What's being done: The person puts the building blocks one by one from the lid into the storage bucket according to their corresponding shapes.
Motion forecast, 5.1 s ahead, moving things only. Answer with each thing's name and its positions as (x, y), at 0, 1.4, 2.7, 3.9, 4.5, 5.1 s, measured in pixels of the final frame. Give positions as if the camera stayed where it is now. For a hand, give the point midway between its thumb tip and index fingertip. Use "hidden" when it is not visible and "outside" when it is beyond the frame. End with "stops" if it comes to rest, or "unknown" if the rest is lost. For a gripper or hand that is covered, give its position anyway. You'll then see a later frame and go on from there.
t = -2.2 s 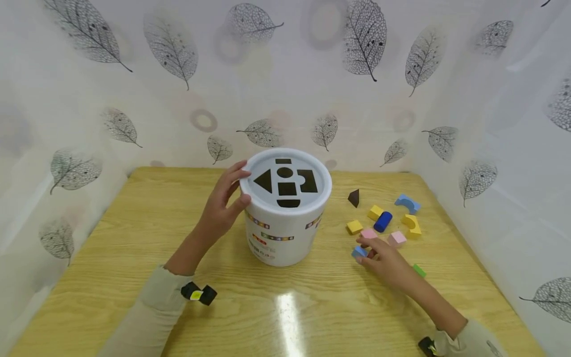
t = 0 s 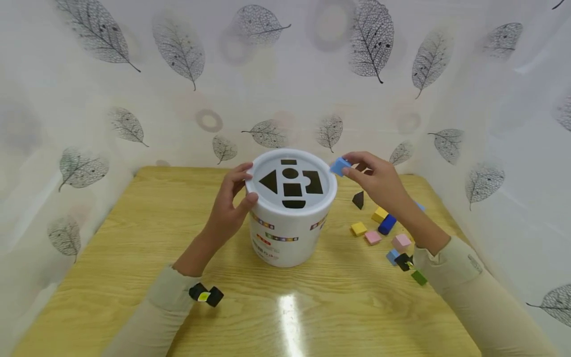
light blue rectangular block: (340, 167) (291, 157) hidden hidden hidden hidden
right hand: (343, 164) (292, 156) (323, 158) (356, 212) (356, 227) (354, 231)

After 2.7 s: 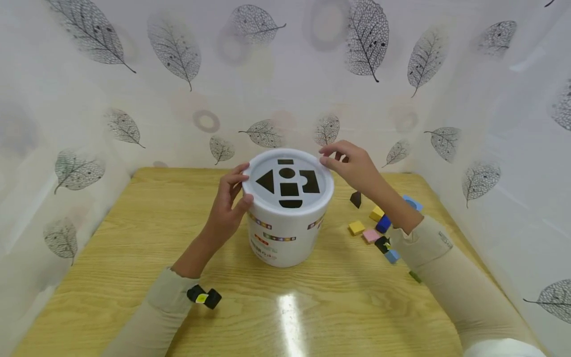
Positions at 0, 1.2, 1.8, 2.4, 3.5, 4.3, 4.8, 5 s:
yellow half-round block: (356, 228) (356, 228) (356, 228) (352, 227) (350, 226) (350, 221) (351, 205) (352, 197)
right hand: (320, 157) (354, 211) (354, 226) (352, 230) (351, 225) (351, 220) (353, 204) (355, 195)

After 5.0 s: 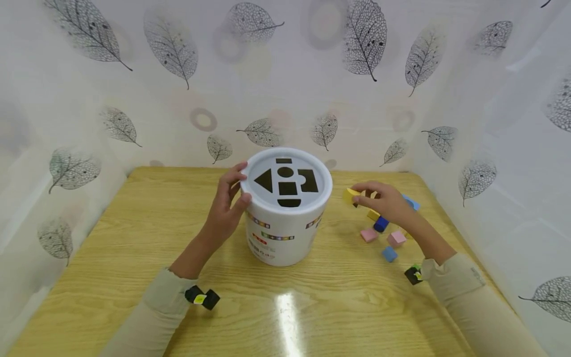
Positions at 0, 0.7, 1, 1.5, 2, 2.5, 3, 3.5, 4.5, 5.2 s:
yellow half-round block: (351, 196) (342, 174) (319, 180) (293, 194) (287, 199) hidden hidden hidden hidden hidden
right hand: (353, 194) (345, 174) (323, 178) (297, 194) (290, 198) (291, 197) (328, 185) (351, 215) (366, 234) (365, 235)

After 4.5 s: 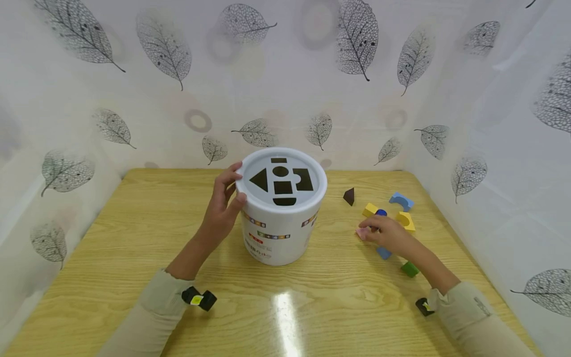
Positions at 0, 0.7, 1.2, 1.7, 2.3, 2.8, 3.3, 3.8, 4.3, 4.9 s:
pink half-round block: (363, 233) (363, 233) (359, 229) (357, 229) (355, 228) (350, 227) (347, 227) stops
right hand: (361, 232) (360, 233) (354, 229) (359, 229) (357, 228) (350, 229) (348, 227) (345, 226) (346, 225) (341, 223)

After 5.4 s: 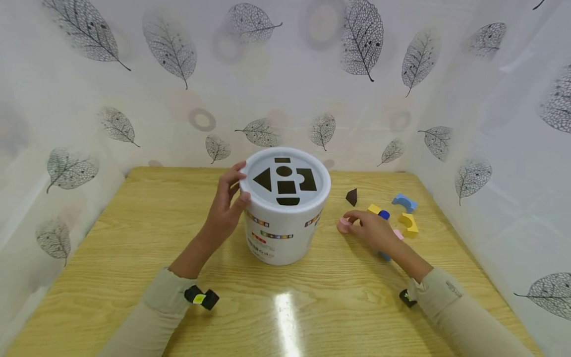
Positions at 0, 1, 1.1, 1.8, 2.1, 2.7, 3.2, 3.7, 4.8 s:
pink half-round block: (344, 225) (349, 203) (351, 199) (319, 179) (305, 184) (288, 195) (285, 197) hidden hidden
right hand: (343, 222) (350, 203) (352, 199) (322, 179) (307, 184) (288, 196) (285, 197) (312, 178) (354, 185)

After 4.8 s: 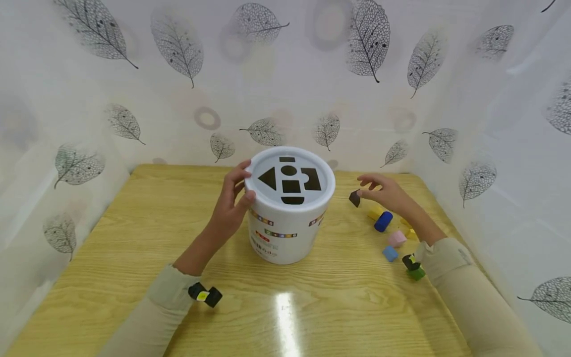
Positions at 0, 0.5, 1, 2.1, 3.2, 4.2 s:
dark brown triangular block: (355, 198) (355, 198) (354, 197) (349, 194) (336, 161) (271, 175)
right hand: (358, 186) (356, 189) (355, 193) (350, 193) (339, 161) (273, 170)

